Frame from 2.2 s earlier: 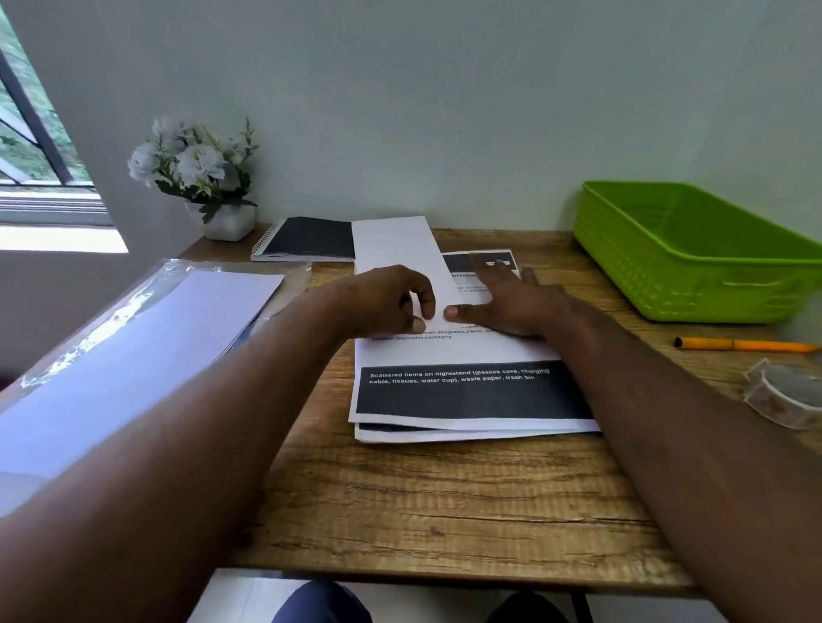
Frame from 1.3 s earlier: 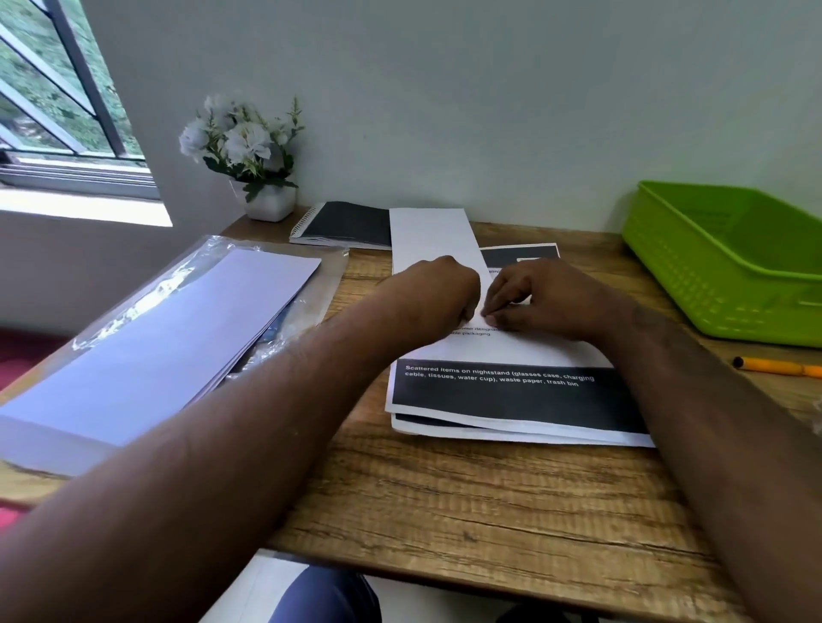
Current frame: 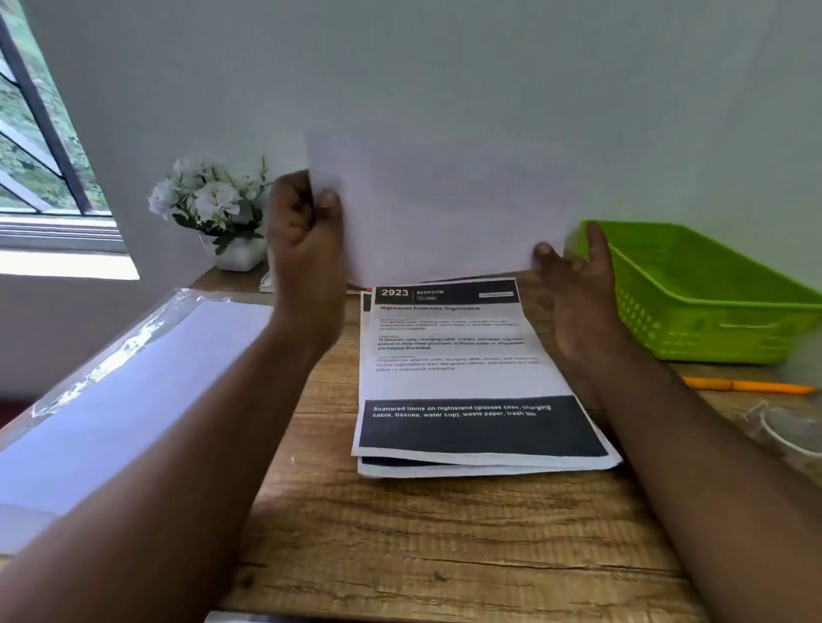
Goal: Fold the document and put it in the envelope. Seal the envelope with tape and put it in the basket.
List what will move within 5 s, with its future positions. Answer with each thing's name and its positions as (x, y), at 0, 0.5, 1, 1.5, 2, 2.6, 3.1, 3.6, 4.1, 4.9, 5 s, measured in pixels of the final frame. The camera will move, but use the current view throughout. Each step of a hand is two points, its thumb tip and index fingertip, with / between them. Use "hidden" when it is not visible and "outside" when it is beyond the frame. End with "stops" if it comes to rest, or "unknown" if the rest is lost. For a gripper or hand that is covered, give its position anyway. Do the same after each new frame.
white envelope: (443, 208) (441, 329) (442, 332) (436, 335) (444, 341) stops
roll of stamp-patterned tape: (790, 435) (790, 435) (790, 435) (790, 435) (769, 429) (749, 423) (472, 269) (455, 291) (450, 293) (341, 279) (336, 283)
left hand: (332, 195)/(330, 183) (349, 306)/(346, 289) (443, 333)/(428, 297) (445, 344)/(432, 306) (501, 327)/(504, 286) (665, 450)/(655, 401) (484, 286)/(486, 287) (468, 319)/(467, 317) (462, 315)/(452, 297) (333, 289)/(341, 295) (332, 293)/(338, 294)
right hand: (535, 239)/(581, 217) (534, 341)/(539, 320) (461, 339)/(460, 308) (460, 350)/(458, 308) (495, 323)/(491, 302) (732, 455)/(698, 376) (478, 312)/(463, 244) (467, 284)/(466, 275) (472, 283)/(471, 280) (468, 305)/(475, 292) (466, 308)/(471, 296)

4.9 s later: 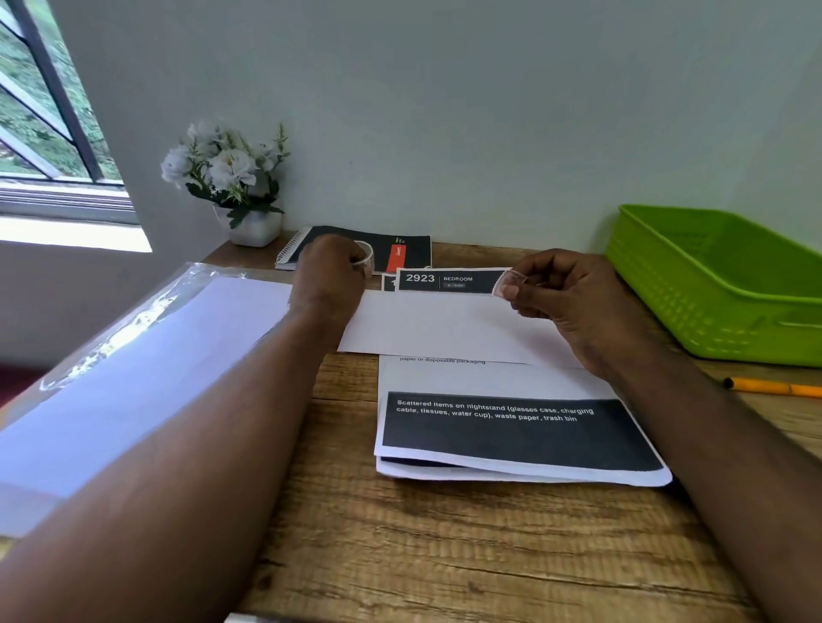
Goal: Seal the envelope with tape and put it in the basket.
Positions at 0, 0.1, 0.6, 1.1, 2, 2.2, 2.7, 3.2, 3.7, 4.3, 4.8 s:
roll of stamp-patterned tape: (363, 258) (358, 263) (348, 267) (338, 271) stops
small red stamp sticker: (506, 285) (505, 289) (554, 272) (585, 303) (576, 318) (578, 318) (576, 318) (579, 319) (571, 321) stops
left hand: (354, 269)/(362, 275) (353, 273)/(359, 274) (401, 263)/(411, 240) (550, 330)/(541, 327) (576, 346)/(570, 304) (573, 348)/(570, 318) (572, 347)/(571, 307) (571, 348)/(577, 314) (575, 349)/(574, 322) (575, 353)/(550, 309) (574, 350)/(547, 309)
right hand: (502, 290)/(509, 277) (500, 294)/(505, 281) (553, 269)/(558, 262) (582, 300)/(583, 294) (573, 318)/(571, 306) (573, 321)/(570, 309) (572, 320)/(572, 309) (570, 321)/(569, 306) (561, 312)/(564, 310) (563, 316)/(591, 299) (552, 309)/(582, 292)

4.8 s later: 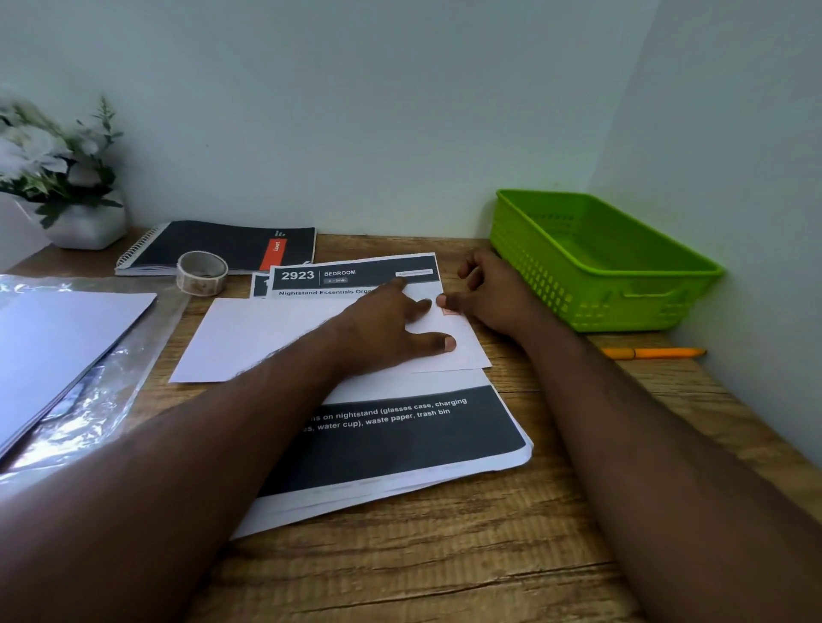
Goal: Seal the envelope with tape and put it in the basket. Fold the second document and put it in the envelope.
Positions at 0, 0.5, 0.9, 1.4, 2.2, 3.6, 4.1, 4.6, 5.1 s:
white envelope: (327, 328) (327, 328) (327, 328) (328, 328) (402, 195) (569, 234) (576, 233) (583, 231) (549, 205)
small red stamp sticker: (448, 308) (447, 307) (448, 306) (453, 306) (540, 132) (542, 176) (544, 177) (546, 177) (551, 177)
left hand: (454, 339)/(431, 299) (453, 338)/(427, 296) (451, 338)/(427, 291) (454, 338)/(434, 275) (466, 110)/(469, 109) (572, 200)/(584, 210) unknown
right hand: (436, 298)/(463, 279) (439, 306)/(460, 275) (440, 306)/(447, 290) (449, 306)/(453, 281) (597, 128)/(567, 142) (652, 228)/(651, 243) unknown

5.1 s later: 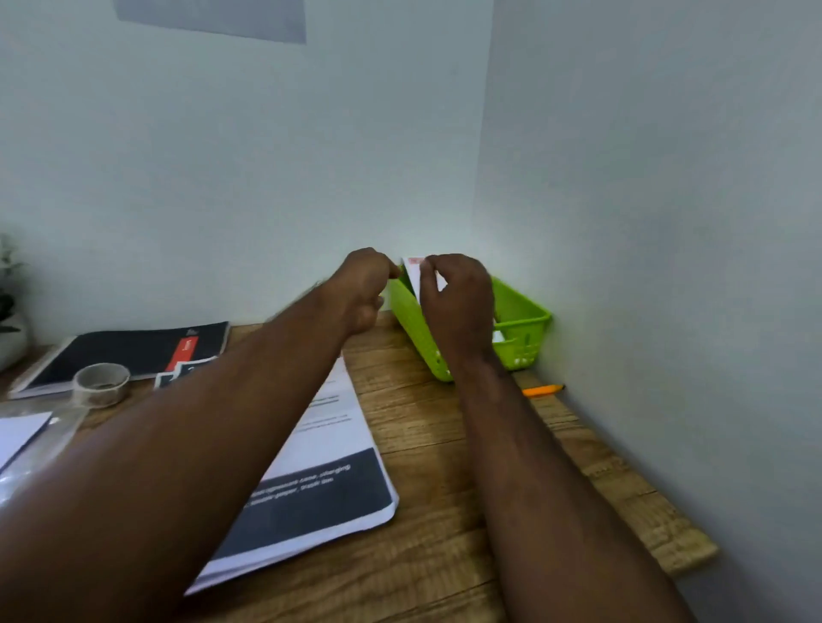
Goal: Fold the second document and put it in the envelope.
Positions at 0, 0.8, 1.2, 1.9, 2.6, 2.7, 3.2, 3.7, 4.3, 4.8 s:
white envelope: (417, 283) (435, 296) stops
printed document numbered 2923: (315, 443) (278, 438) (267, 431) (288, 437) (274, 449) (274, 448) (300, 441) (294, 444) (280, 436) (283, 423)
left hand: (395, 274)/(394, 263) (241, 374)/(230, 339) (215, 343)/(229, 332) (253, 378)/(264, 383) (264, 386)/(265, 371) (262, 386)/(261, 372) (281, 384)/(293, 355) (273, 386)/(271, 375) (254, 373)/(245, 363) (259, 347)/(268, 340)
right hand: (429, 263)/(424, 274) (311, 373)/(304, 353) (313, 367)/(307, 306) (301, 383)/(312, 367) (282, 387)/(283, 380) (291, 385)/(292, 379) (331, 370)/(322, 353) (307, 383)/(309, 387) (308, 377)/(310, 377) (297, 366)/(300, 326)

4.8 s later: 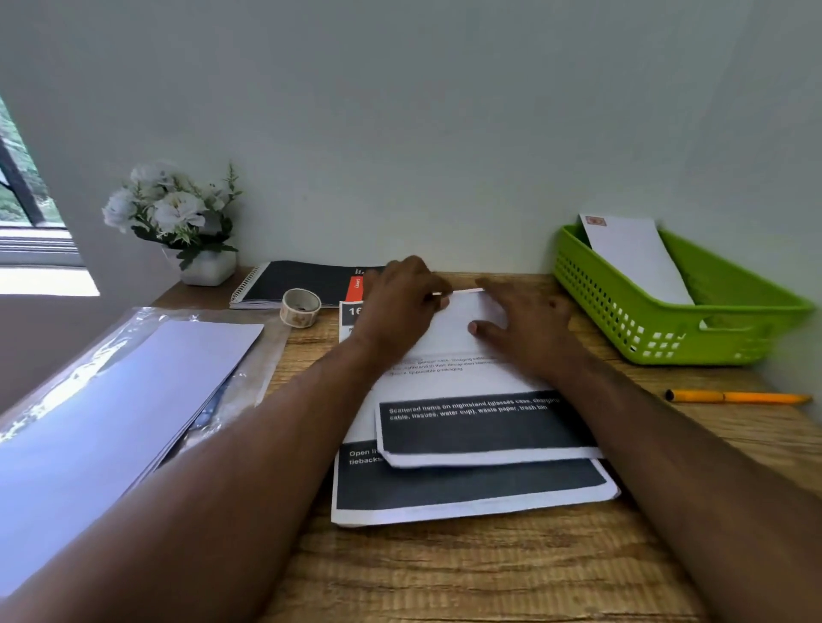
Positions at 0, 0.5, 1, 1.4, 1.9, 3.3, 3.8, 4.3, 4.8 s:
printed document numbered 2923: (469, 372) (465, 361) (451, 365) (450, 366) (468, 359) (458, 368) (471, 325) (457, 333) (459, 336)
left hand: (441, 292)/(448, 286) (433, 323)/(436, 335) (428, 330)/(433, 331) (433, 328)/(431, 330) (431, 328)/(429, 325) (445, 322)/(418, 317) (451, 324)/(443, 313) (377, 344)/(431, 329) (446, 330)/(445, 312)
right hand: (473, 317)/(477, 278) (484, 338)/(476, 340) (471, 340)/(439, 316) (450, 326)/(443, 321) (511, 329)/(501, 324) (469, 349)/(454, 313) (506, 319)/(491, 314) (490, 334)/(496, 340) (473, 336)/(455, 315)

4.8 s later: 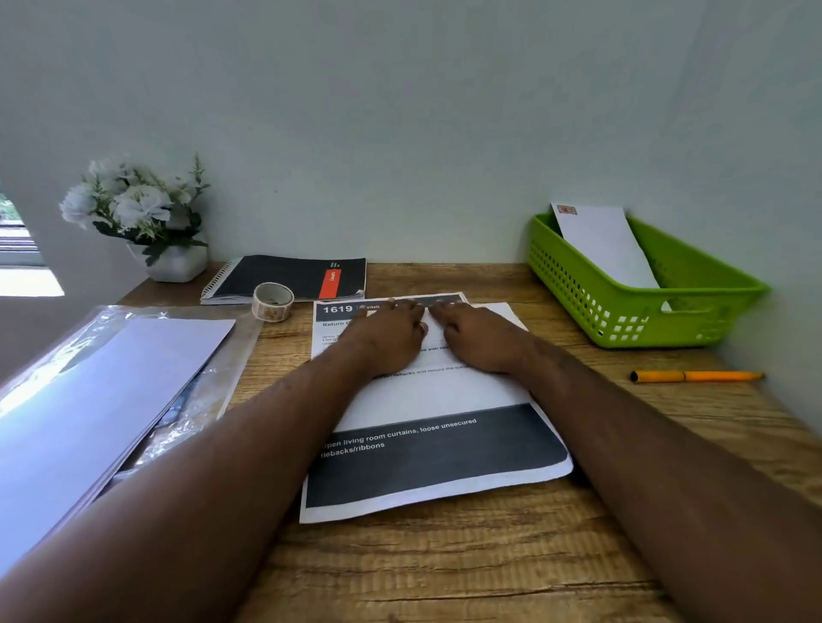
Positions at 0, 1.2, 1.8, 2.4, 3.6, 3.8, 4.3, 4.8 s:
left hand: (420, 321)/(420, 303) (412, 320)/(421, 303) (401, 316)/(403, 302) (410, 314)/(421, 316) (422, 333)/(418, 306) (407, 332)/(408, 308) (378, 331)/(375, 313) (308, 281)/(321, 270)
right hand: (448, 326)/(430, 306) (445, 319)/(445, 305) (449, 332)/(453, 297) (481, 318)/(469, 316) (466, 312)/(463, 297) (474, 313)/(475, 303) (475, 310)/(484, 296) (348, 362)/(349, 325)

